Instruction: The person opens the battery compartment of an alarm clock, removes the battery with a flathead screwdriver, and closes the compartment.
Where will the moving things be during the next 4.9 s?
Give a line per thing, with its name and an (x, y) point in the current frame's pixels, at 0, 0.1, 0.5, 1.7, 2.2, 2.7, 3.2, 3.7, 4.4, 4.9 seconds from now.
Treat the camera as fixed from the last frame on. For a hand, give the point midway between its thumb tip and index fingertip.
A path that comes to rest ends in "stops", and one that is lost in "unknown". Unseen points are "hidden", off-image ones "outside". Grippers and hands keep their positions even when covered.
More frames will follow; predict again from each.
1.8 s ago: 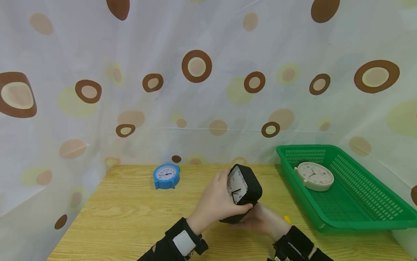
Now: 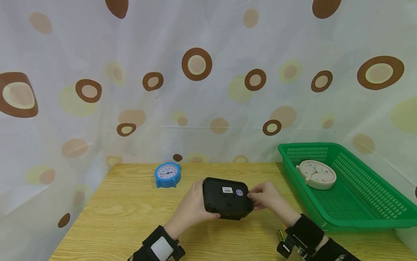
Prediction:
black rectangular alarm clock: (227, 199) (226, 201) (225, 208) (224, 213) stops
black battery compartment cover: (227, 204) (226, 207) (224, 214) (223, 218) (223, 218) (224, 217) hidden hidden hidden hidden
left hand: (218, 195) (217, 199) (216, 207) (214, 208) (213, 208) (214, 205) (221, 204) stops
right hand: (251, 193) (250, 195) (248, 202) (248, 205) (248, 205) (237, 199) (227, 215) (227, 215) (228, 214) (229, 210)

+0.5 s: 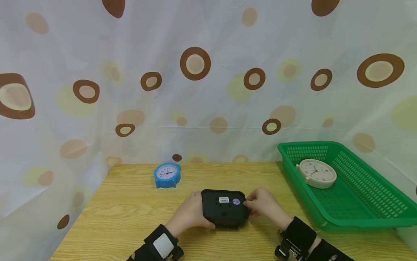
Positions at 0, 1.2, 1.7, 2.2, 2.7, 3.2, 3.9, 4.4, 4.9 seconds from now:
right hand: (248, 202) (248, 205) (248, 205) (237, 199) (227, 215) (227, 215) (228, 214) (229, 210) (241, 195)

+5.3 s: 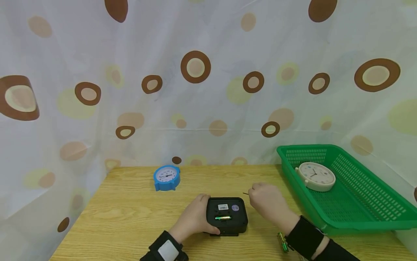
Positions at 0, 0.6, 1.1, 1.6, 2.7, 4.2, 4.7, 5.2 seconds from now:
black battery compartment cover: (247, 194) (257, 209) (256, 211) (258, 211) (263, 212) stops
yellow-handled flathead screwdriver: (293, 227) (293, 227) (293, 227) (293, 227) (293, 227) (296, 240) (296, 241) (283, 224)
right hand: (258, 194) (265, 205) (263, 208) (264, 207) (273, 200) (293, 222) (291, 222) (282, 208)

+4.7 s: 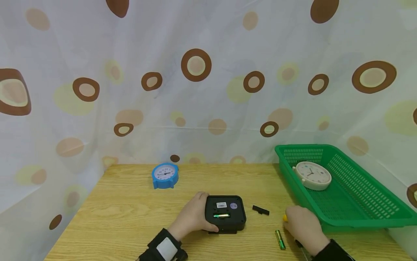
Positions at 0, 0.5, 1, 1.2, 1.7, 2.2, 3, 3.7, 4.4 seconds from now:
yellow-handled flathead screwdriver: (294, 234) (283, 215) (275, 201) (273, 197) (277, 192) (279, 194) (276, 198) (248, 197) (238, 198)
right hand: (288, 219) (279, 206) (271, 182) (273, 174) (280, 171) (295, 173) (293, 181) (259, 178) (245, 181)

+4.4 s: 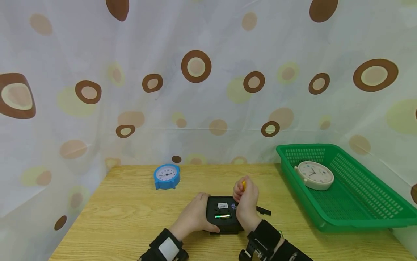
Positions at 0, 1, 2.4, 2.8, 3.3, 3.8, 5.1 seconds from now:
yellow-handled flathead screwdriver: (239, 199) (241, 199) (227, 199) (226, 199) (228, 199) (229, 199) (236, 192)
right hand: (246, 181) (252, 178) (238, 177) (236, 178) (238, 179) (238, 179) (247, 174)

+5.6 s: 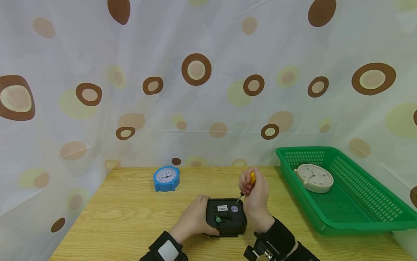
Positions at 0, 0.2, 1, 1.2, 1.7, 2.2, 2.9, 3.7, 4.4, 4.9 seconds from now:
yellow-handled flathead screwdriver: (246, 189) (252, 189) (276, 184) (282, 196) (289, 219) (292, 230) (292, 237) stops
right hand: (255, 173) (260, 173) (270, 172) (276, 183) (282, 204) (287, 210) (288, 217) (285, 219) (254, 202) (225, 211)

